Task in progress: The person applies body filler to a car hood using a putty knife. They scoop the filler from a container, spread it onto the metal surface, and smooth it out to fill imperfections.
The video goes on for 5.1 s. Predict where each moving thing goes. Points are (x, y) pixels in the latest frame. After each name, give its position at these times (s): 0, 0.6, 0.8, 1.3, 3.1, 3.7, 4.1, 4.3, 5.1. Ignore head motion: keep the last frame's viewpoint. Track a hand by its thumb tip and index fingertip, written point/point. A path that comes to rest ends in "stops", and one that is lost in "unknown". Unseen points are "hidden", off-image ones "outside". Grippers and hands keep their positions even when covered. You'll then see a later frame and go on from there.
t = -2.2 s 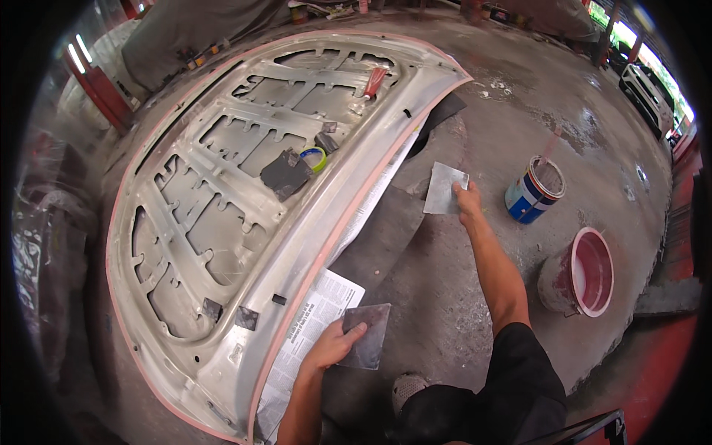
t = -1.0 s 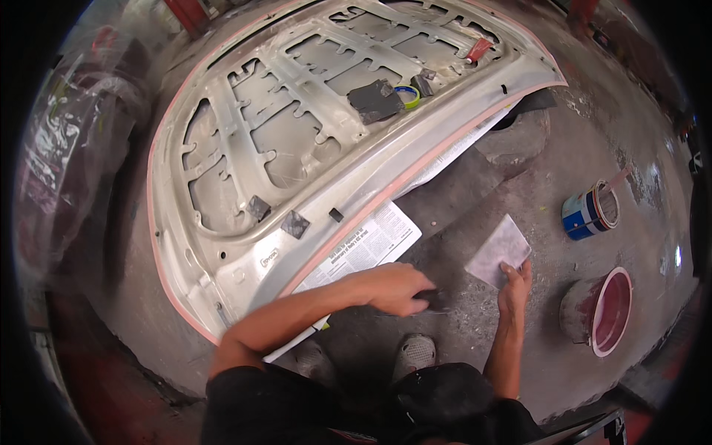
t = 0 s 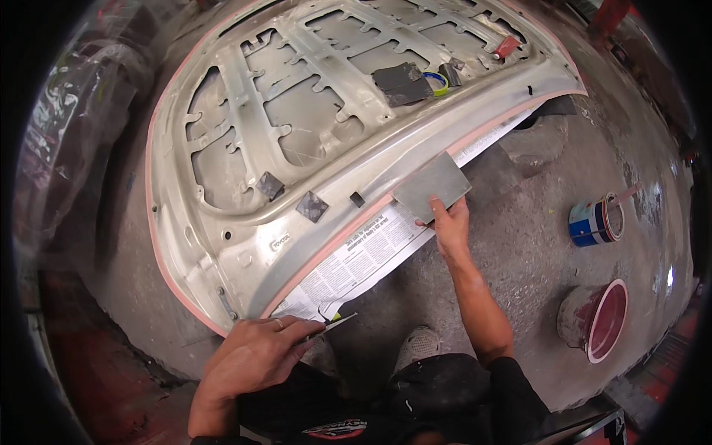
rectangular metal putty scraper: (334, 324) (321, 327) (354, 324) (404, 406) (624, 166) (638, 180) (630, 289) (615, 270) (592, 200)
rectangular metal putty scraper: (432, 188) (502, 190) (521, 240) (496, 254) (640, 149) (677, 194) (672, 267) (664, 263) (624, 247)
left hand: (307, 346)/(317, 326) (307, 345)/(316, 326) (328, 338)/(337, 319) (373, 388)/(386, 387) (625, 171)/(627, 145) (645, 198)/(639, 165) (640, 268)/(644, 260) (622, 254)/(615, 238) (604, 187)/(592, 175)
right hand: (433, 196)/(440, 183) (507, 214)/(502, 204) (521, 254)/(525, 239) (496, 264)/(501, 246) (646, 163)/(638, 142) (668, 211)/(684, 186) (670, 265)/(679, 251) (655, 253)/(653, 237) (634, 263)/(659, 236)

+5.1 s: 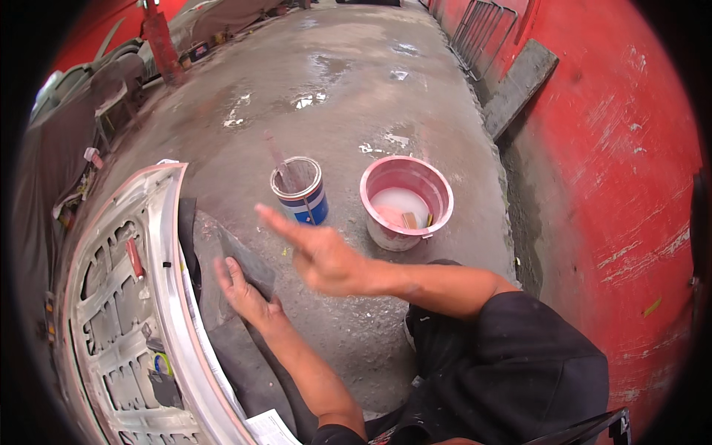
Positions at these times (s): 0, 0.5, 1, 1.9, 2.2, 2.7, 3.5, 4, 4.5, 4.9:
rectangular metal putty scraper: (245, 267) (251, 255) (294, 282) (290, 197) (286, 201) (295, 202) (283, 207) (289, 207) (284, 210) (281, 212)
rectangular metal putty scraper: (272, 286) (265, 316) (279, 245) (292, 197) (289, 202) (297, 203) (285, 208) (291, 207) (286, 211) (282, 213)
left hand: (228, 259)/(224, 254) (226, 266)/(252, 229) (272, 264)/(282, 227) (285, 424)/(303, 399) outside outside outside (183, 405)/(245, 444) outside (189, 417)/outside
right hand: (295, 259)/(262, 215) (305, 324)/(255, 311) (284, 256)/(270, 222) (301, 218)/(288, 185) (299, 223)/(285, 189) (298, 223)/(286, 189) (294, 229)/(279, 193) (297, 228)/(284, 194) (293, 229)/(278, 197) (291, 234)/(276, 200)

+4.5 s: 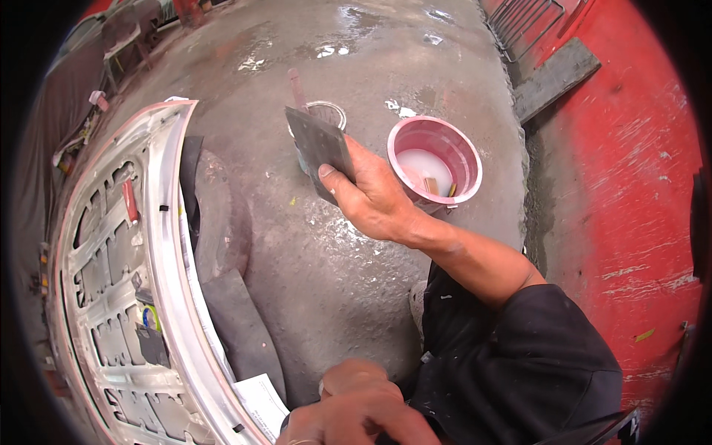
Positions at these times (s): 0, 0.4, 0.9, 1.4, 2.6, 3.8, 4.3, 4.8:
rectangular metal putty scraper: (320, 150) (316, 152) (322, 149) (312, 152) (325, 155) (318, 160) (308, 178) (278, 177)
rectangular metal putty scraper: (323, 151) (318, 153) (324, 150) (314, 154) (329, 154) (321, 161) (323, 178) (334, 171)
left hand: outside (188, 419)/outside outside outside (172, 321)/(231, 288) unknown
right hand: (328, 173)/(314, 134) (325, 179)/(312, 137) (328, 180)/(312, 137) (324, 182)/(307, 138) (338, 163)/(327, 143) (317, 175)/(308, 158) (321, 164)/(312, 158) (321, 150)/(310, 149)

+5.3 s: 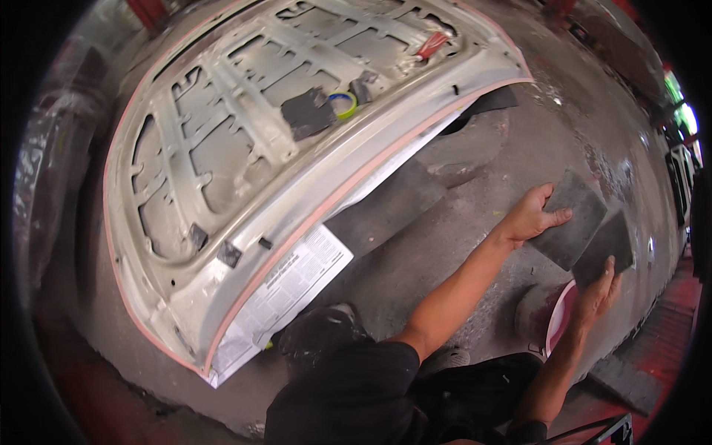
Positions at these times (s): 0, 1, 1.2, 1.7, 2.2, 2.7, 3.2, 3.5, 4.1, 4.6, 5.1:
rectangular metal putty scraper: (568, 218) (582, 214) (574, 214) (575, 216) (591, 276) (540, 178) (553, 197) (541, 201) (564, 225) (548, 225) (587, 241)
rectangular metal putty scraper: (604, 250) (559, 239) (583, 237) (579, 235) (586, 234) (578, 251) (545, 234) (507, 254) (591, 247) (556, 231) (595, 237)
left hand: (571, 210)/(571, 192) (554, 201)/(579, 210) (559, 213)/(581, 223) (579, 227)/(574, 212) (583, 302)/(594, 247) (534, 166)/(535, 161) (527, 191)/(545, 196) (507, 170)/(550, 193) (557, 216)/(555, 203) (544, 180)/(566, 198) (584, 245)/(589, 230)
right hand: (606, 260)/(607, 250) (539, 258)/(573, 230) (561, 247)/(593, 231) (588, 241)/(590, 223) (599, 235)/(584, 234) (592, 253)/(590, 246) (535, 262)/(555, 226) (499, 283)/(515, 237) (594, 252)/(591, 241) (545, 255)/(557, 223) (595, 243)/(586, 233)

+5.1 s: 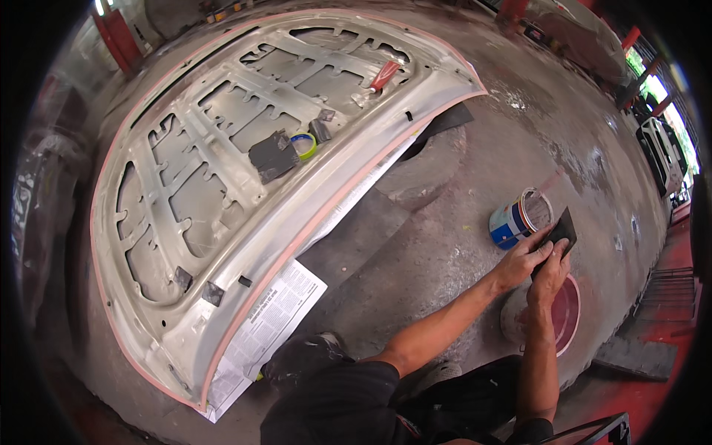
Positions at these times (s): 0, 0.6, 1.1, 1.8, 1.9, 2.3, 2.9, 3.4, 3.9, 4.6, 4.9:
rectangular metal putty scraper: (553, 239) (530, 212) (508, 198) (501, 205) (502, 206) (535, 249) (521, 226) (567, 241) (533, 215) (504, 198) (538, 223)
rectangular metal putty scraper: (563, 234) (564, 240) (532, 268) (483, 258) (479, 264) (573, 237) (526, 231) (579, 232) (578, 252) (569, 240) (537, 253)
left hand: (550, 244)/(555, 229) (537, 234)/(530, 200) (497, 199)/(503, 215) (474, 190)/(507, 191) (472, 188)/(512, 189) (533, 230)/(547, 220) (511, 193)/(536, 200) (567, 253)/(569, 232) (542, 228)/(537, 193) (494, 182)/(497, 178) (528, 206)/(536, 195)
right hand: (562, 240)/(554, 232) (584, 237)/(569, 229) (543, 245)/(535, 237) (473, 288)/(486, 245) (470, 295)/(482, 249) (574, 243)/(583, 236) (516, 255)/(527, 224) (582, 243)/(570, 234) (585, 234)/(571, 227) (569, 245)/(574, 238) (535, 251)/(538, 228)

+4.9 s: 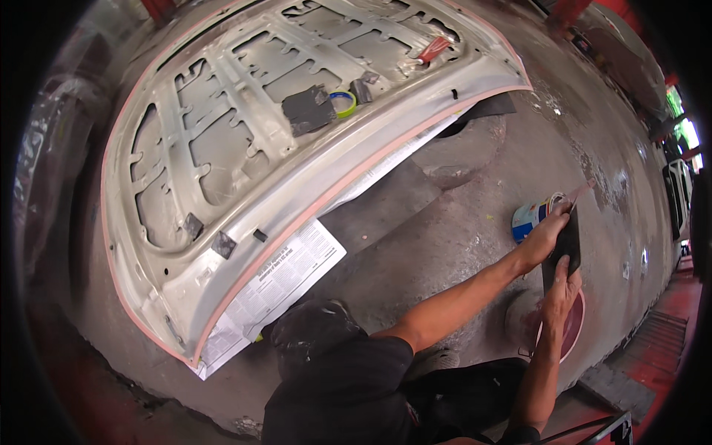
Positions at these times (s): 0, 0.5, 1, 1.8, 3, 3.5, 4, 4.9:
rectangular metal putty scraper: (567, 228) (569, 232) (548, 241) (584, 259) (546, 202) (539, 208) (567, 222) (569, 262)
rectangular metal putty scraper: (562, 258) (574, 245) (554, 247) (594, 251) (575, 249) (532, 251) (596, 272) (596, 252)
left hand: (561, 208)/(569, 200) (572, 225)/(583, 218) (554, 218)/(555, 209) (588, 268)/(585, 257) (543, 186)/(537, 175) (534, 189)/(554, 202) (552, 221)/(558, 221) (573, 249)/(574, 246)
right hand: (562, 255)/(567, 233) (582, 247)/(578, 232) (544, 260)/(562, 230) (601, 259)/(589, 253) (583, 255)/(595, 244) (522, 284)/(531, 243) (614, 269)/(604, 257) (598, 251)/(607, 243)

